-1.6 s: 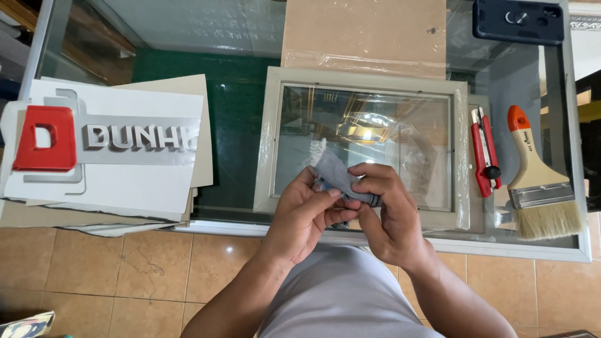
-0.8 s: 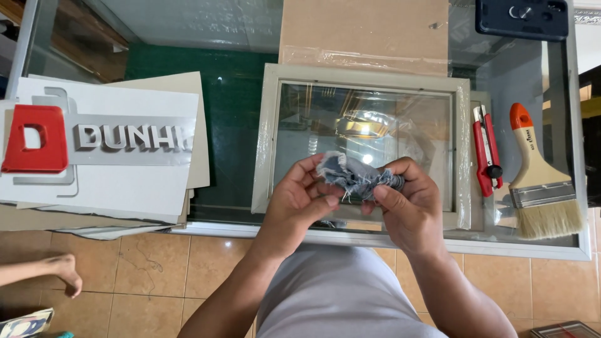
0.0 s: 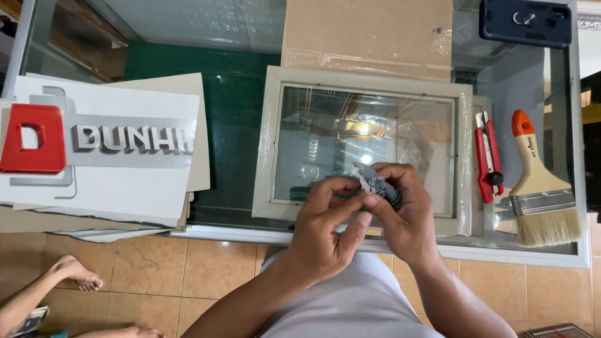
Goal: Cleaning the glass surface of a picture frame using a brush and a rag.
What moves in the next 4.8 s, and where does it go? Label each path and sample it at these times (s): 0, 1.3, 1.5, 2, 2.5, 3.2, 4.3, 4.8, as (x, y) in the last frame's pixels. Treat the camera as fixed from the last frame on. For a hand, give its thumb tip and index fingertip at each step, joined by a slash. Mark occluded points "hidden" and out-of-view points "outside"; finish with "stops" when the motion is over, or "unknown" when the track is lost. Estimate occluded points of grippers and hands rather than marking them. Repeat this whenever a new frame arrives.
gray cloth rag: (377, 186) (284, 102) (278, 181) (290, 103) (411, 106) (429, 197) (454, 169) (288, 155)
left hand: (365, 213)/(367, 189) (306, 229)/(261, 154) (306, 230)/(258, 154) (266, 110)/(269, 82) (278, 111)/(275, 80) (277, 108)/(270, 75) (295, 185)/(266, 126) (301, 190)/(267, 129)
right hand: (367, 193)/(377, 176) (293, 111)/(284, 101) (292, 189)/(278, 177) (298, 112)/(295, 97) (411, 112)/(410, 104) (442, 206)/(434, 200) (448, 169)/(456, 160) (291, 156)/(295, 152)

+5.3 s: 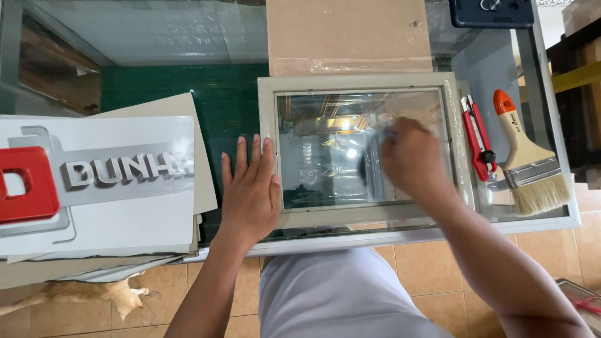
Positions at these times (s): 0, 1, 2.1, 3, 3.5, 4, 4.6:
gray cloth rag: (388, 137) (281, 106) (332, 161) (336, 97) (430, 101) (439, 95) (439, 196)
left hand: (274, 178)/(267, 140) (276, 179)/(264, 142) (334, 169)/(327, 156) (338, 106)/(333, 93) (419, 109)/(416, 105) (424, 116)/(430, 110) (439, 185)/(442, 192)
right hand: (389, 138)/(392, 134) (286, 109)/(283, 103) (338, 166)/(351, 154) (443, 86)/(444, 82) (440, 89)/(445, 72) stops

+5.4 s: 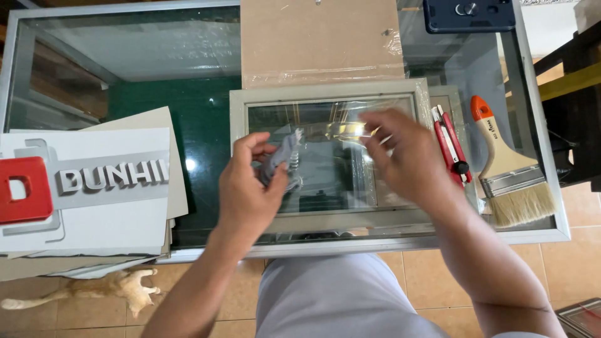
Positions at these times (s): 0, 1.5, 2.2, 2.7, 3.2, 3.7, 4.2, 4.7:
gray cloth rag: (281, 158) (318, 149) (236, 114) (260, 184) (355, 152) (353, 141) (233, 113) (439, 94)
left hand: (285, 169)/(270, 138) (280, 237)/(226, 165) (277, 240)/(226, 166) (279, 236)/(230, 166) stops
right hand: (363, 140)/(364, 115) (329, 148)/(329, 128) (263, 120)/(247, 111) (286, 206)/(266, 188) (369, 162)/(370, 142) (367, 145)/(362, 136) (258, 141)/(246, 117) (446, 93)/(447, 75)

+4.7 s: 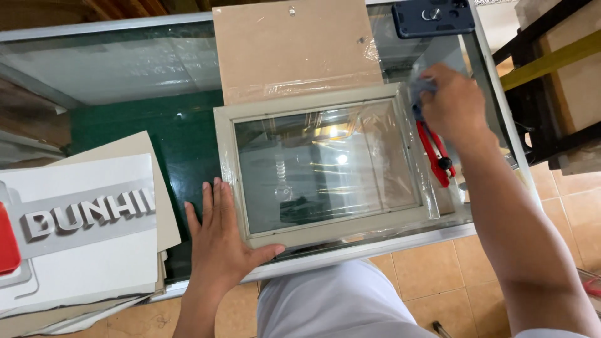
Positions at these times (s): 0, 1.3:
gray cloth rag: (422, 96) (451, 64)
right hand: (425, 94)/(425, 77) (519, 99)/(507, 97)

